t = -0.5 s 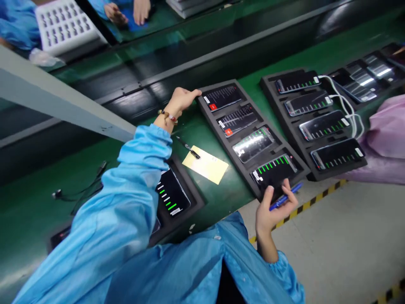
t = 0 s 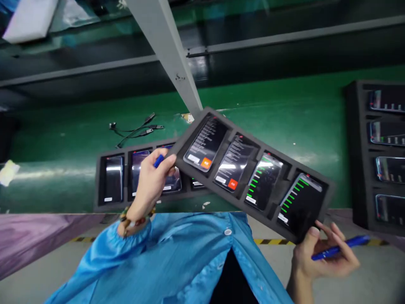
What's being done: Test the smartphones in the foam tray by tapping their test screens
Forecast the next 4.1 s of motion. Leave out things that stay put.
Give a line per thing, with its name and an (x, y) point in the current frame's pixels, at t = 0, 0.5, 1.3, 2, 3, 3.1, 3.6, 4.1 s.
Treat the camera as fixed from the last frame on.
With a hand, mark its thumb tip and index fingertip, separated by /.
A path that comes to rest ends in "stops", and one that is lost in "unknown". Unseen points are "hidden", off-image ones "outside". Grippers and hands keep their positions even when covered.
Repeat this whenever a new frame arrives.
black foam tray with four lit smartphones: (252, 173) (259, 156) (239, 149) stops
blue stylus pen: (340, 247) (350, 191) (228, 181) (228, 182) (233, 179) (250, 177) (267, 183) (268, 182)
blue pen cap: (159, 160) (136, 172) (167, 175) stops
left hand: (176, 155)/(169, 158) (148, 159)/(156, 169) (181, 165)/(173, 175) stops
right hand: (308, 232)/(334, 243) (324, 179)/(340, 180) (212, 166)/(224, 179) (212, 168)/(222, 182) (217, 164)/(228, 178) (235, 160)/(245, 172) (250, 166)/(261, 183) (251, 167)/(262, 183)

